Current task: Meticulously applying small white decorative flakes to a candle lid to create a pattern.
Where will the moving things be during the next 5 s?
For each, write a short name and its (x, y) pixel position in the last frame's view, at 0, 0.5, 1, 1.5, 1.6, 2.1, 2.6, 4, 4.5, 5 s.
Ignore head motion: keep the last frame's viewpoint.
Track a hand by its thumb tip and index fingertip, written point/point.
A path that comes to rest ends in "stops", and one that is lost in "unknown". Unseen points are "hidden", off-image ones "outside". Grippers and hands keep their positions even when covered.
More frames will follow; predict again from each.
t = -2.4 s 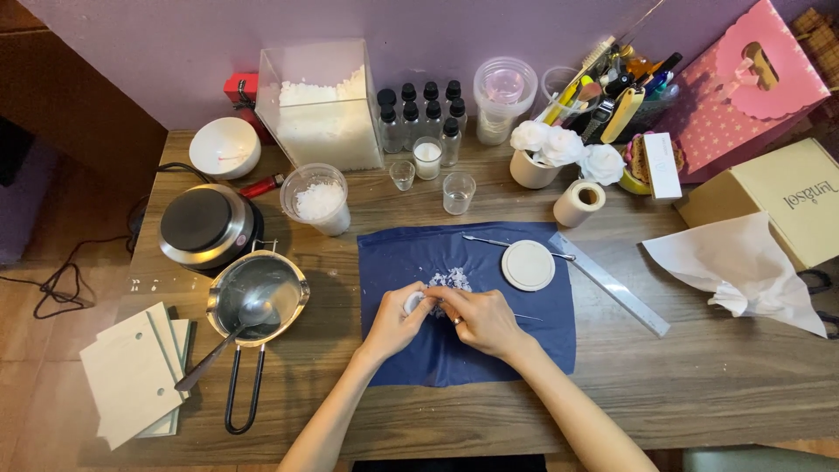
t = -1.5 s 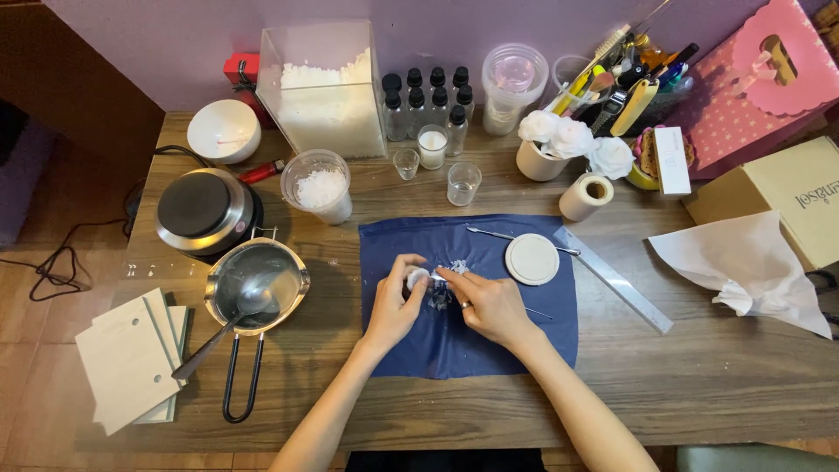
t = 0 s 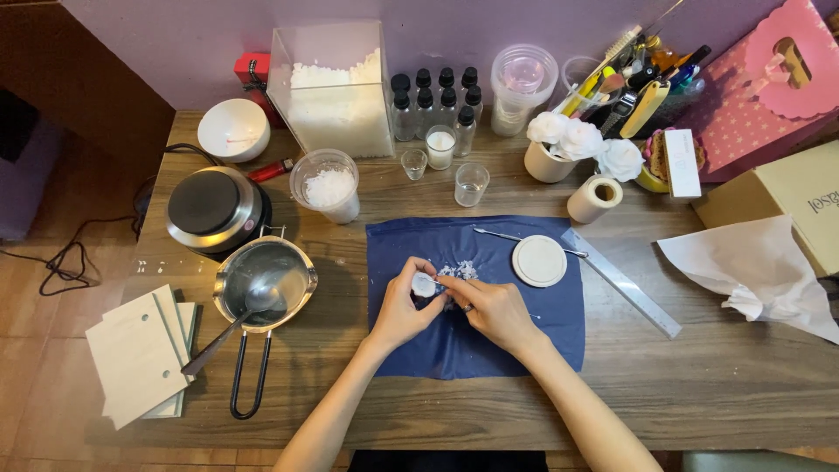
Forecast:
small white candle: (423, 285) (415, 283) (415, 291) (417, 301) (421, 302) (415, 288) (417, 299) (412, 290) stops
left hand: (442, 298)/(433, 275) (437, 286)/(428, 267) (441, 286)/(427, 292) (436, 311)/(426, 306) (440, 313)/(429, 309) (436, 278)/(425, 288) (437, 303)/(427, 303) (428, 283)/(422, 289) (431, 294)/(428, 293) (430, 290)/(426, 291)
right hand: (453, 289)/(442, 283) (449, 293)/(445, 285) (455, 303)/(455, 314) (457, 309)/(456, 321) (459, 307)/(458, 318) (457, 300)/(447, 303) (457, 306)/(452, 313) (459, 300)/(450, 308) stops

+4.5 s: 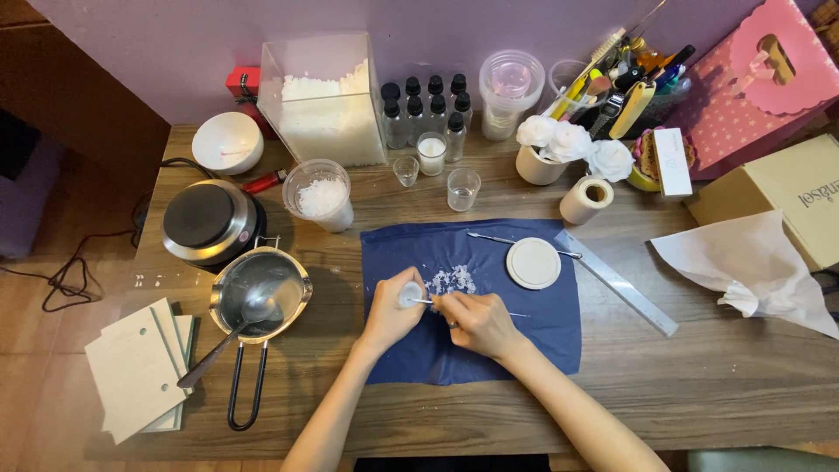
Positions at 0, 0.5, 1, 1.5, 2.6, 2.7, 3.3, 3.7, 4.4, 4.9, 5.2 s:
thin metal sculpting tool: (472, 308) (470, 310) (471, 310) (470, 309) (474, 301) (475, 303) (474, 309) (482, 297) (487, 294) (487, 300) (481, 304)
left hand: (425, 299)/(422, 297) (424, 295)/(420, 296) (426, 303)/(422, 305) (424, 290)/(421, 295) (429, 293)/(424, 294) (430, 293)/(424, 295) (422, 325)/(421, 321) (426, 311)/(415, 287) (408, 265)/(429, 293) (409, 272)/(426, 299) (401, 273)/(425, 296)
right hand: (449, 304)/(446, 315) (447, 303)/(441, 312) (448, 305)/(443, 315) (448, 303)/(446, 315) (455, 293)/(453, 305) (450, 295)/(450, 307) (451, 307)/(451, 319) (455, 292)/(457, 301) (450, 288)/(452, 294) (446, 295)/(455, 303) (444, 297)/(453, 309)

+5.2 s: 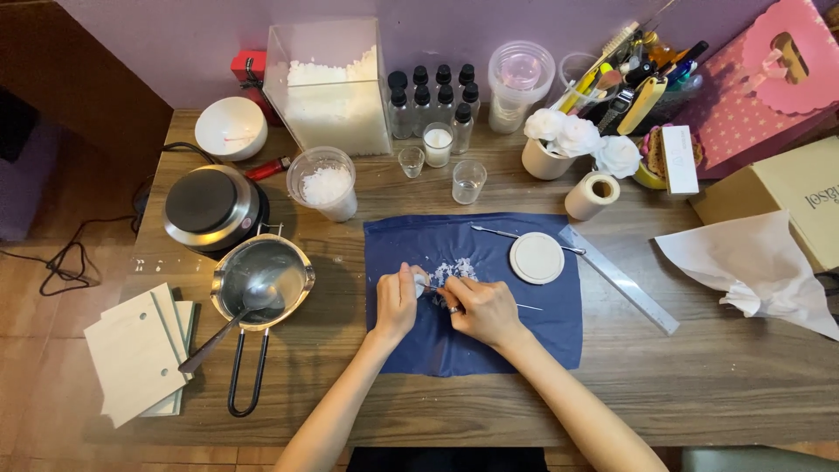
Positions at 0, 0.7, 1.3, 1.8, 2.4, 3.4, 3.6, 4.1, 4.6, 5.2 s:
thin metal sculpting tool: (484, 298) (475, 306) (470, 310) (470, 312) (513, 283) (494, 297) (491, 299) (492, 295) (497, 293) (474, 309)
left hand: (405, 264)/(427, 288) (401, 261)/(425, 288) (395, 263)/(423, 283) (395, 265)/(425, 278) (394, 262)/(427, 269) (412, 264)/(437, 280) (413, 264)/(436, 281) (410, 266)/(433, 271) (417, 261)/(441, 289) (394, 269)/(424, 286)
right hand: (447, 290)/(456, 302) (438, 298)/(448, 307) (434, 299)/(442, 308) (436, 297)/(443, 309) (447, 291)/(487, 295) (451, 288)/(461, 301) (449, 290)/(459, 304) (448, 283)/(453, 291) (449, 284)/(450, 283) (438, 296)/(435, 298)

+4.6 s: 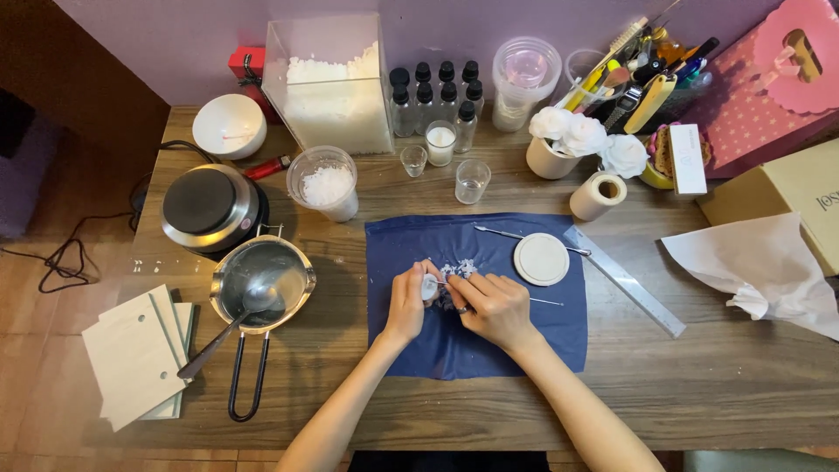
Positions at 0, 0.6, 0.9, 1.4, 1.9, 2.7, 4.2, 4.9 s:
thin metal sculpting tool: (501, 294) (477, 310) (473, 314) (470, 319) (494, 293) (495, 304) (515, 283) (503, 293)
left hand: (420, 261)/(444, 289) (396, 270)/(427, 287) (389, 271)/(422, 287) (395, 277)/(423, 283) (410, 265)/(441, 280) (412, 263)/(440, 286) (423, 261)/(441, 273) (425, 264)/(445, 285)
right hand: (452, 285)/(454, 283) (441, 297)/(438, 299) (435, 302)/(434, 306) (427, 309)/(424, 313) (449, 283)/(452, 284) (446, 289)/(450, 293) (455, 284)/(477, 288) (453, 282)/(460, 292)

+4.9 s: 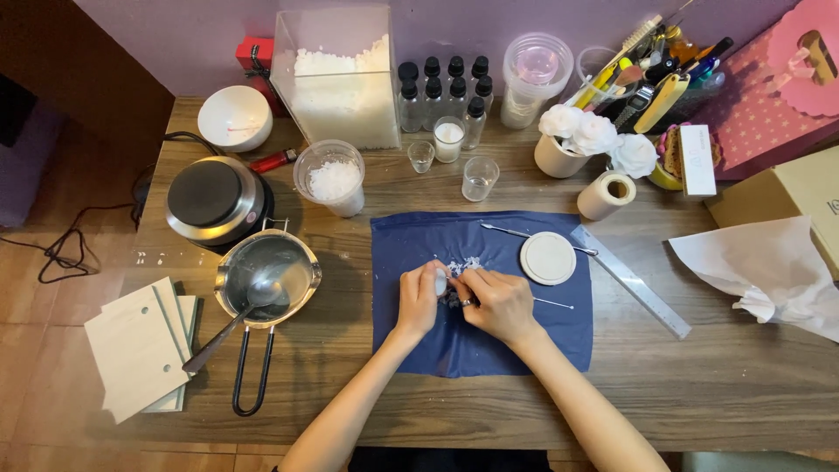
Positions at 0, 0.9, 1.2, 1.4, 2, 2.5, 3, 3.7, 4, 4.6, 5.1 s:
thin metal sculpting tool: (510, 292) (494, 303) (506, 291) (509, 291) (481, 313) (498, 295) (490, 309) (498, 297) (494, 303) (500, 294) (498, 303)
left hand: (431, 262)/(450, 282) (419, 259)/(446, 284) (423, 260)/(447, 283) (427, 260)/(451, 280) (415, 256)/(440, 284) (425, 257)/(448, 281) stops
right hand: (459, 280)/(466, 290) (447, 294)/(459, 305) (458, 280)/(468, 289) (458, 278)/(465, 285) (435, 301)/(445, 309) (451, 281)/(459, 290) (444, 293)/(452, 305) (451, 282)/(461, 294) (446, 289)/(457, 300) (451, 283)/(462, 290) (453, 292)/(460, 301)

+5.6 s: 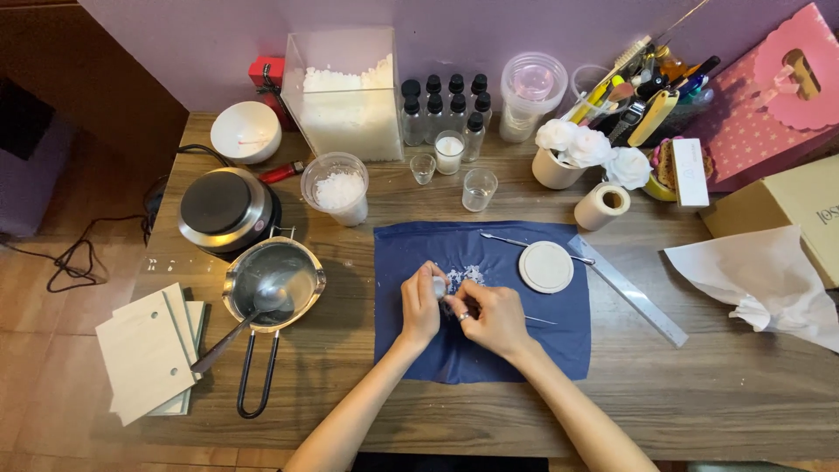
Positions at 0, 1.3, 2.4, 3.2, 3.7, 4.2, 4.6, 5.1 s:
thin metal sculpting tool: (498, 311) (493, 316) (510, 295) (518, 297) (508, 304) (503, 310) (499, 314) (496, 317)
right hand: (452, 299)/(462, 308) (445, 304)/(456, 312) (461, 289)/(463, 291) (467, 284)/(475, 291) (462, 292)/(471, 301) (456, 299)/(466, 307) (450, 303)/(461, 310) (450, 304)/(460, 314)

